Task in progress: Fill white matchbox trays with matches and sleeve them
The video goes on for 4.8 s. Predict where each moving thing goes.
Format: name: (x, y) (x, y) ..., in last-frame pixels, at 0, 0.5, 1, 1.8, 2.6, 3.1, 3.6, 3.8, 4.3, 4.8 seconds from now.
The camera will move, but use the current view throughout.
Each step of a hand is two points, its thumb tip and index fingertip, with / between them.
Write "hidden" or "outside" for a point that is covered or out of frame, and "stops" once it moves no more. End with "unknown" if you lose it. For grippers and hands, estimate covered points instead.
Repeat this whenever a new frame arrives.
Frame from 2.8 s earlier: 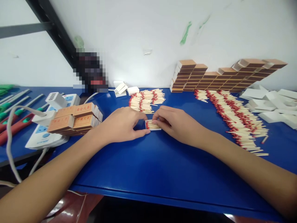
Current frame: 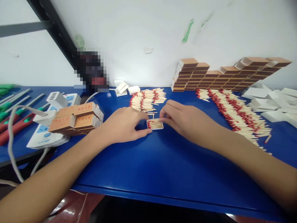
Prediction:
white matchbox tray: (155, 125) (156, 127) (160, 133) (156, 124) stops
red-tipped match: hidden hidden (147, 114) (155, 117) hidden hidden hidden hidden hidden hidden
left hand: (150, 130)/(146, 124) (150, 134)/(149, 126) (153, 139)/(149, 133) (151, 130)/(147, 123) stops
right hand: (162, 117)/(165, 118) (153, 118)/(162, 123) (148, 115)/(152, 118) (161, 116)/(161, 118) (158, 122)/(159, 124) (158, 123)/(155, 124) (158, 122)/(154, 123) (158, 122)/(154, 122) (158, 122)/(158, 121) (160, 117)/(160, 118)

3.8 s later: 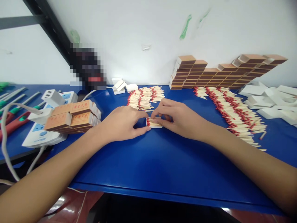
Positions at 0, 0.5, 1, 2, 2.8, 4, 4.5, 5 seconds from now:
white matchbox tray: (154, 123) (154, 122) (154, 122) (153, 122) (153, 121) (156, 118) (158, 118) (159, 119)
brown matchbox sleeve: hidden hidden hidden hidden (209, 64) (173, 118) (175, 118) (178, 119)
left hand: (149, 127)/(145, 122) (149, 127)/(145, 122) (148, 127)/(144, 123) (148, 126)/(147, 120) (148, 126)/(146, 120) (151, 124)/(149, 117) (152, 125)/(152, 115) (153, 127)/(154, 117)
right hand: (156, 119)/(152, 120) (155, 120)/(156, 119) (158, 114)/(158, 116) (196, 67)/(197, 61) (203, 75)/(205, 72) (170, 126)/(166, 115) (172, 127)/(168, 114) (173, 128)/(168, 114)

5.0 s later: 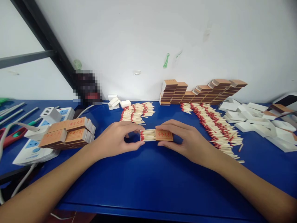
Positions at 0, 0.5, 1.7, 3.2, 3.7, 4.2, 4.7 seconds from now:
white matchbox tray: (148, 135) (149, 138) (151, 154) hidden hidden hidden hidden
brown matchbox sleeve: (164, 135) (167, 138) (162, 147) (154, 148) (155, 139) (93, 130) (74, 127)
left hand: (143, 143)/(144, 133) (144, 146)/(148, 135) (154, 168)/(151, 143) (155, 161)/(151, 137) (148, 145)/(153, 133) (91, 138)/(91, 125) (83, 142)/(83, 118)
right hand: (160, 144)/(156, 130) (160, 146)/(155, 132) (164, 134)/(152, 126) (157, 152)/(150, 125) (158, 150)/(154, 122) (161, 149)/(157, 120) (163, 143)/(156, 123)

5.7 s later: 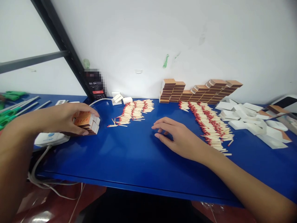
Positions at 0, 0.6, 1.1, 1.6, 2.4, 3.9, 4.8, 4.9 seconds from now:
white matchbox tray: hidden hidden hidden (153, 141) (160, 159) (156, 151) (150, 133) (149, 130)
red-tipped match: hidden hidden hidden hidden hidden (145, 121) (153, 122) (153, 121)
right hand: (158, 134)/(152, 131) (159, 134)/(152, 132) (160, 131)/(155, 131) (166, 120)/(164, 121) (108, 128)/(114, 121) (145, 120)/(149, 123) (156, 120)/(158, 122) (157, 121)/(159, 123)

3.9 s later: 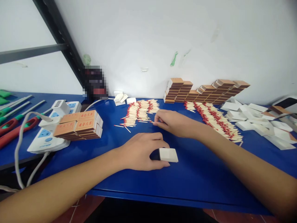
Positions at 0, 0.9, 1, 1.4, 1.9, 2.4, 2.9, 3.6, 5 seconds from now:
white matchbox tray: (168, 155) (160, 136) (158, 132) (160, 136) (171, 158) (168, 154) (168, 152) (166, 148) (144, 118)
red-tipped match: (153, 123) (161, 123) (161, 123) (159, 134) hidden hidden hidden hidden hidden
left hand: (170, 166)/(170, 150) (157, 143)/(154, 135) (157, 140)/(153, 133) (156, 144)/(154, 136) (163, 165)/(163, 153) (162, 161)/(160, 151) (162, 159)/(160, 149) (161, 155)/(158, 147) (143, 124)/(140, 118)
right hand: (153, 122)/(157, 124) (164, 121)/(166, 123) (166, 122)/(168, 124) (159, 126)/(161, 128) (152, 121)/(154, 123) (145, 122)/(146, 122) (144, 122)/(145, 122) (149, 122)/(149, 123) (152, 119)/(150, 120)

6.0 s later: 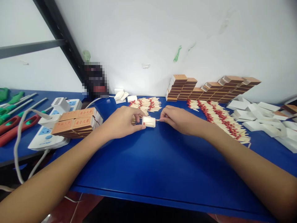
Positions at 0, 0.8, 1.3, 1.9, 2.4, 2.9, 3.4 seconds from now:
white matchbox tray: (149, 122) (151, 128) (151, 128) (157, 123) (167, 112) (168, 113) (162, 127)
red-tipped match: (158, 120) (161, 125) (155, 120) hidden hidden hidden hidden
left hand: (145, 127)/(146, 119) outside (201, 185)/(187, 173) (180, 148)/(168, 144) (121, 129)/(121, 119) (122, 123)/(122, 125) (162, 128)/(156, 115)
right hand: (161, 119)/(164, 123) (165, 125)/(167, 125) (159, 120)/(162, 123) (158, 126)/(158, 123) (166, 116)/(168, 112) (167, 117)/(168, 112) (162, 121)/(160, 118)

